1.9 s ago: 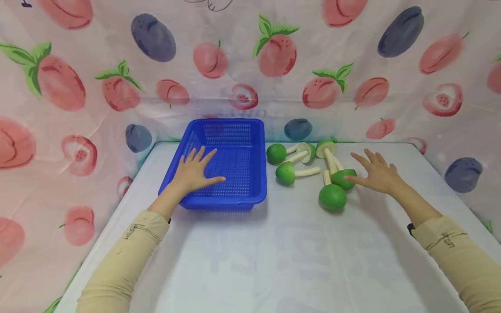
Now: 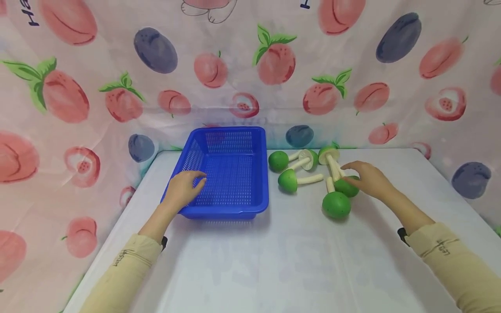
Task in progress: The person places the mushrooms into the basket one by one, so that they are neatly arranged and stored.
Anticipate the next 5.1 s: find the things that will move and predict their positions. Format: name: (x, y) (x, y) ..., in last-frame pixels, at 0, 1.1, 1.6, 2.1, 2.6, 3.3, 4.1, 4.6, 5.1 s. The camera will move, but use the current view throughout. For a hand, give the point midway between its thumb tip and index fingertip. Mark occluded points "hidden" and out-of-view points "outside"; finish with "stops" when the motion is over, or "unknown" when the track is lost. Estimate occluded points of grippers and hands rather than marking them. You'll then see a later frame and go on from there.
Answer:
green-capped toy mushroom: (296, 182) (296, 182) (294, 180) (294, 181) (293, 181) (293, 179) (285, 160) (281, 150) (268, 145)
left hand: (207, 176) (195, 174) stops
right hand: (343, 174) (306, 175) (301, 179) (302, 181) (306, 180) (305, 180) (297, 159) (295, 152) (283, 146)

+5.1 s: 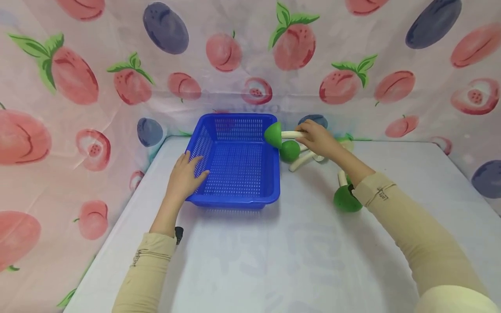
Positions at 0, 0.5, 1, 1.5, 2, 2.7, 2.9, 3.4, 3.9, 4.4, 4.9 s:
green-capped toy mushroom: (281, 135) (264, 130) (244, 127) (229, 117) (217, 125) (220, 136) (226, 140) stops
right hand: (297, 136) (278, 129) (256, 125) (242, 116) (226, 125) (232, 137) (234, 138) (239, 139) (240, 141) (239, 137) (232, 109)

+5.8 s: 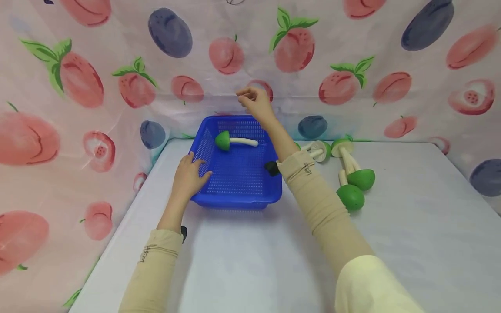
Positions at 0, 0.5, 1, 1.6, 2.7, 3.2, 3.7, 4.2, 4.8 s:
green-capped toy mushroom: (316, 153) (316, 153) (316, 153) (316, 153) (316, 153) (317, 155) (320, 158) (323, 160) (325, 163)
right hand: (240, 97) (282, 112) (314, 131) (326, 137) unknown

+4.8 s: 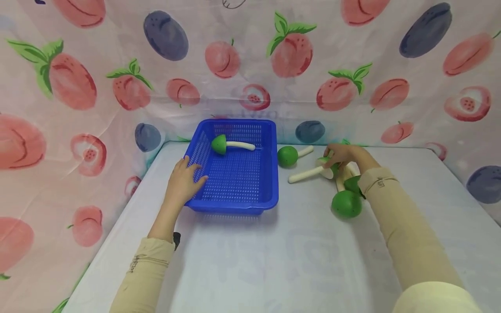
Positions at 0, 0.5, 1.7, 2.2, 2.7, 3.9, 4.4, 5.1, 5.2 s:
green-capped toy mushroom: (322, 170) (322, 168) (319, 161) (313, 154) (290, 147) (266, 138) (261, 139) (250, 147) (249, 148)
right hand: (325, 163) (325, 162) (321, 158) (315, 151) (292, 145) (264, 137) (259, 137) unknown

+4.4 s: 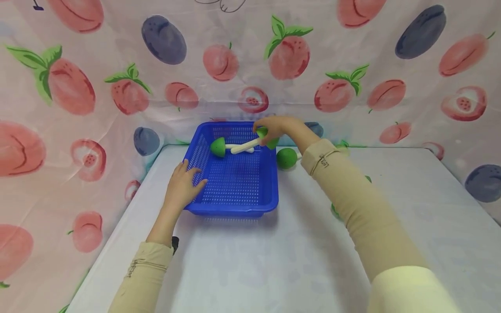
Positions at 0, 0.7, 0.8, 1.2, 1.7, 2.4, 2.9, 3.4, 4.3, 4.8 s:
green-capped toy mushroom: (260, 141) (249, 149) (248, 150) (244, 153) (242, 152) (243, 151) (249, 151) stops

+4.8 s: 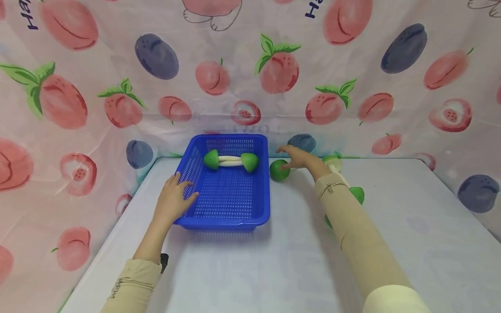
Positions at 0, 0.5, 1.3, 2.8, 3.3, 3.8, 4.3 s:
green-capped toy mushroom: (283, 170) (283, 170) (284, 169) (295, 149) (298, 144) (289, 151) (271, 151)
right hand: (280, 161) (281, 166) (288, 169) (302, 148) (305, 145) (298, 151) (282, 156)

